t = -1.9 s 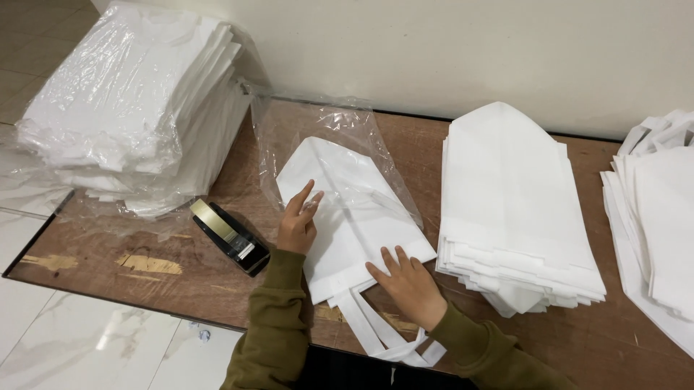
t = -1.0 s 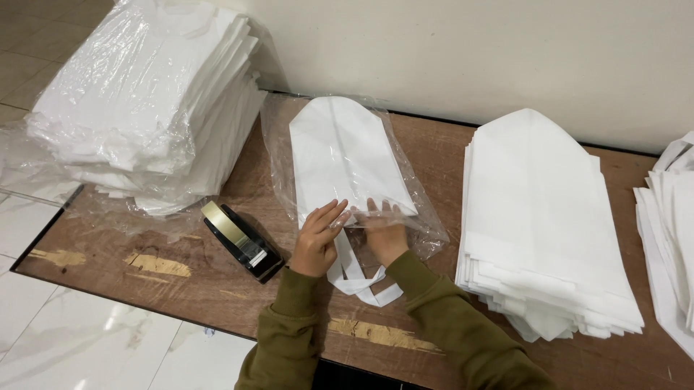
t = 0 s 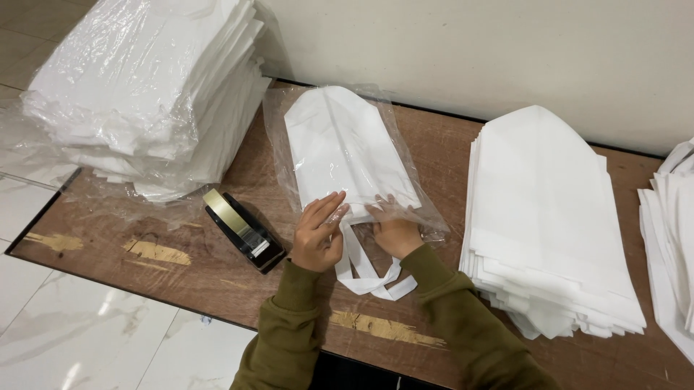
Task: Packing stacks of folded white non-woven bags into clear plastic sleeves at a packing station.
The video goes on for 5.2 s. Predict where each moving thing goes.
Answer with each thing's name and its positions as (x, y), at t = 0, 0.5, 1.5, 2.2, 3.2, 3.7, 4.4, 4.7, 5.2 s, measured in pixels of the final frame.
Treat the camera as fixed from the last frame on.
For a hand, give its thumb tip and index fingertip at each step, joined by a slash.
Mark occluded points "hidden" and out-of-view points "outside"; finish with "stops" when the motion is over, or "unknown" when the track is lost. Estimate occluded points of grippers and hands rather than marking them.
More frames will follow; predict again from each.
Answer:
clear plastic sleeve: (351, 163) (348, 164) (346, 163) (350, 166) (356, 174) (362, 176) (358, 174) (359, 174) (353, 175)
bunch of white bags with loose handles: (347, 155) (347, 164) (343, 165) (346, 166) (352, 168) (361, 165) (354, 173) stops
left hand: (334, 223)/(352, 206) (329, 222)/(348, 205) (327, 221)/(344, 206) (366, 243)/(347, 203) (338, 246)/(346, 206) (347, 236)/(348, 201) (324, 214)/(338, 227) (332, 215)/(335, 232) (320, 209)/(328, 231)
right hand: (375, 223)/(366, 208) (399, 233)/(379, 212) (389, 224)/(390, 222) (397, 194)/(404, 184) (388, 214)/(410, 214) (384, 233)/(389, 227) (387, 222)/(403, 195) (396, 213)/(398, 205) (404, 206)/(399, 205)

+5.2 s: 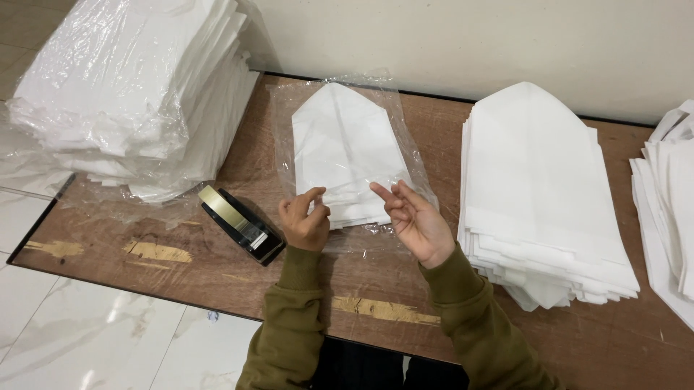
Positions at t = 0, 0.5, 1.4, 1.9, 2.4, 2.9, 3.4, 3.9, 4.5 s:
bunch of folded white bags: (534, 173) (534, 173) (534, 173) (534, 173) (540, 179) (540, 188) (537, 221) (541, 232) (539, 241)
left hand: (315, 197)/(325, 218) (324, 210)/(330, 232) (332, 226)/(340, 233) (472, 240)/(468, 230) (502, 220)/(479, 207) (489, 233)/(474, 224) (490, 263)/(486, 257) (496, 288)/(488, 257) (492, 278)/(476, 248)
right hand: (399, 188)/(393, 188) (405, 216)/(412, 185) (402, 232)/(399, 193) (622, 236)/(630, 232) (618, 239)/(634, 253) (635, 254)/(650, 263) (629, 303)/(629, 312) (615, 313)/(624, 299) (606, 325)/(634, 300)

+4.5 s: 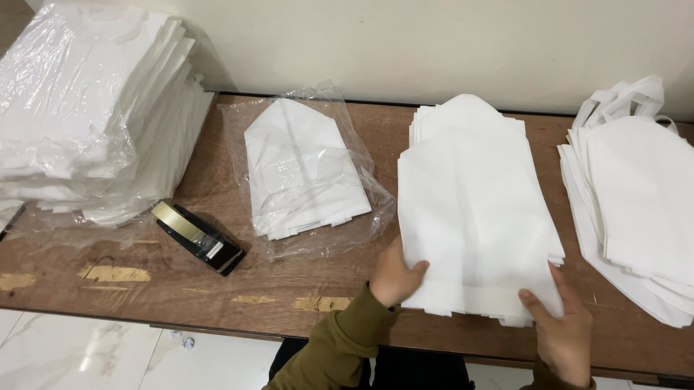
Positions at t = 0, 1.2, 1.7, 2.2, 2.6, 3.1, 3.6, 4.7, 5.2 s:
clear plastic sleeve: (305, 173) (305, 173) (305, 173) (305, 173) (305, 173) (305, 173) (305, 173) (305, 173) (284, 155)
bunch of folded white bags: (474, 225) (372, 317) (359, 304) (337, 255) (316, 225) (297, 194) (291, 175) (292, 157) (278, 146)
left hand: (427, 261)/(414, 236) (357, 386)/(353, 351) (327, 341)/(326, 310) (296, 294)/(297, 277) (282, 264)/(279, 254) (265, 256)/(279, 265) (275, 242)/(274, 244) (294, 236)/(266, 230) (296, 217)/(280, 212)
right hand: (525, 290)/(548, 266) (469, 383)/(461, 359) (440, 354)/(444, 318) (400, 300)/(415, 269) (374, 279)/(376, 262) (347, 240)/(363, 226) (336, 221)/(346, 213) (341, 205)/(361, 196) (325, 199)/(338, 180)

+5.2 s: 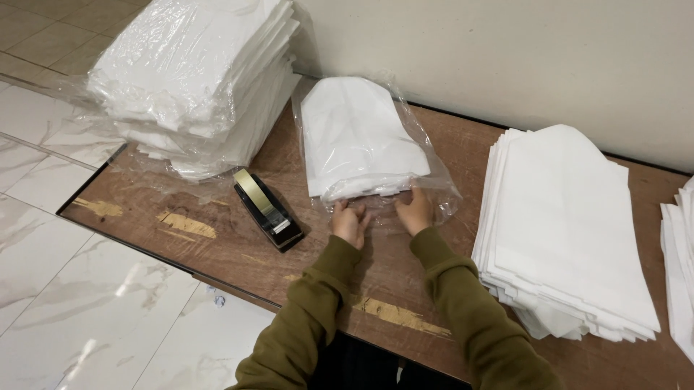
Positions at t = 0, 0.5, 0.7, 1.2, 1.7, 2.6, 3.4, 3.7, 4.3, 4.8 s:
bunch of folded white bags: (360, 139) (363, 141) (361, 143) (360, 140) (363, 147) (368, 150) stops
bunch of folded white bags: (567, 219) (567, 219) (567, 219) (567, 219) (567, 219) (568, 216) (565, 218) (565, 217) (550, 225) (543, 242)
left hand: (361, 212)/(344, 203) (368, 205)/(343, 202) (370, 204)/(342, 201) (378, 200)/(350, 197) (372, 209)/(350, 210) (517, 256)/(490, 239) (491, 245)/(480, 237) (503, 253)/(481, 242) (488, 244)/(494, 236) (491, 258)/(493, 251)
right hand: (395, 201)/(410, 185) (394, 197)/(393, 175) (382, 184)/(384, 150) (377, 159)/(393, 133) (391, 207)/(399, 167) (641, 290)/(653, 298) (637, 298)/(646, 305) (625, 298)/(629, 320) (617, 324)/(624, 324) (594, 340)/(593, 319)

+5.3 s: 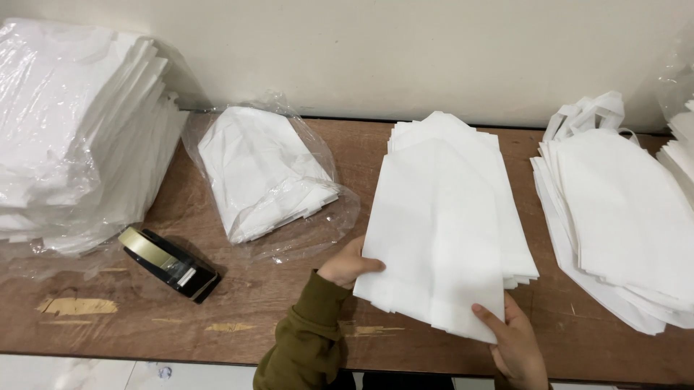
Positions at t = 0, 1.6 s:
bunch of folded white bags: (436, 238) (311, 334)
left hand: (385, 267)/(390, 239) outside/(268, 366)
right hand: (476, 306)/(478, 284) outside/(384, 373)

